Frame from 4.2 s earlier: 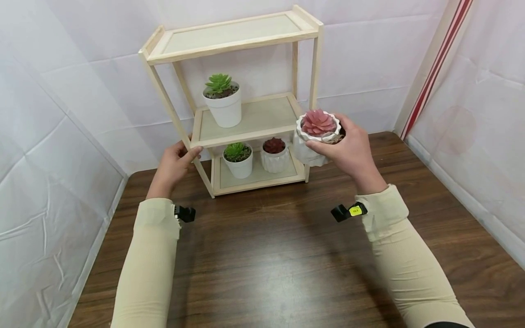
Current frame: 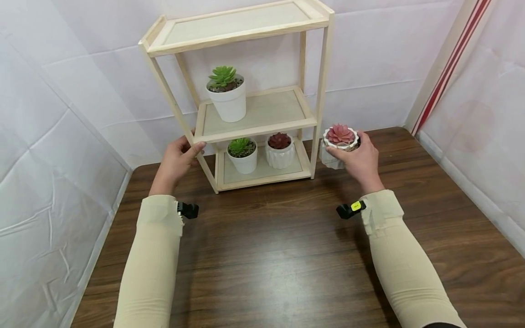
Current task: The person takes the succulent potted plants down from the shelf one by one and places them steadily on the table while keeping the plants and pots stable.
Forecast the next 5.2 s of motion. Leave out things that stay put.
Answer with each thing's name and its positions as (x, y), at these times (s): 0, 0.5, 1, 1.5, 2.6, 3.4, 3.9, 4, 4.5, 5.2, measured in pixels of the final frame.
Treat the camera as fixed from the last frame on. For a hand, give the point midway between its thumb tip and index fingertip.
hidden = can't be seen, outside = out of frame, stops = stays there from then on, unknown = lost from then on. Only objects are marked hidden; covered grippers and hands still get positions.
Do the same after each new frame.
pink succulent in white ribbed pot: (339, 147) (337, 148) (336, 148) (334, 151) (332, 153) stops
right hand: (340, 141) (338, 142) (336, 143) (334, 146) (333, 149) (332, 150) (335, 153) (335, 154) (341, 152) (342, 147)

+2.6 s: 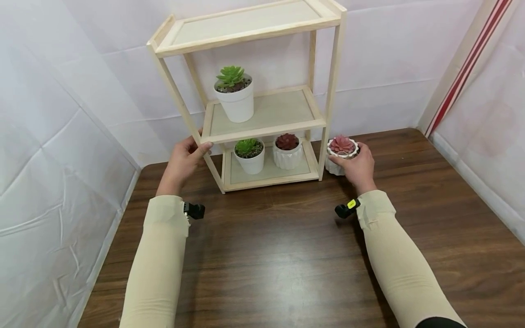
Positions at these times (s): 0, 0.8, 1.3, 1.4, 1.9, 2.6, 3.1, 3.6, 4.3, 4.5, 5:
right hand: (343, 150) (341, 151) (344, 155) (344, 155) (350, 153) (352, 148) (349, 145) (347, 143) (342, 140) (340, 139) (338, 137)

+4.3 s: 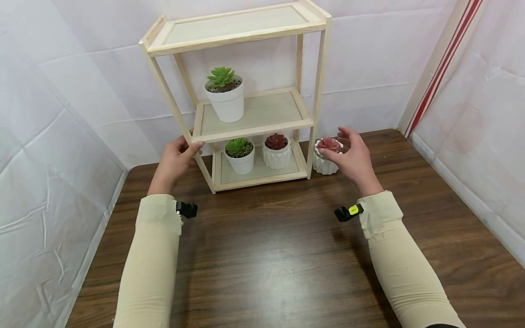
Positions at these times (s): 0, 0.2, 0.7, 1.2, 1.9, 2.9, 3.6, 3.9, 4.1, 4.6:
right hand: (328, 139) (327, 138) (325, 136) (321, 136) (316, 133) (309, 127) (306, 123) stops

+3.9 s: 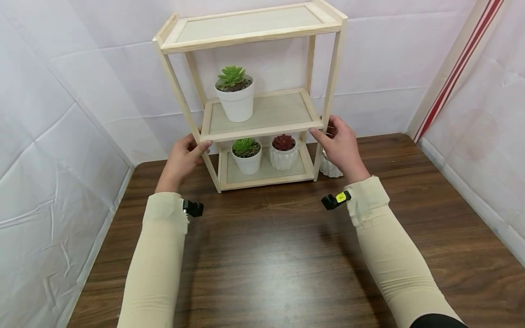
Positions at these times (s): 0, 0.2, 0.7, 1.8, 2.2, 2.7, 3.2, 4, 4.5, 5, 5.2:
right hand: (315, 124) (314, 124) (314, 124) (325, 130) (326, 133) (322, 130) (316, 128) (305, 122) (298, 117) (290, 112) (287, 111)

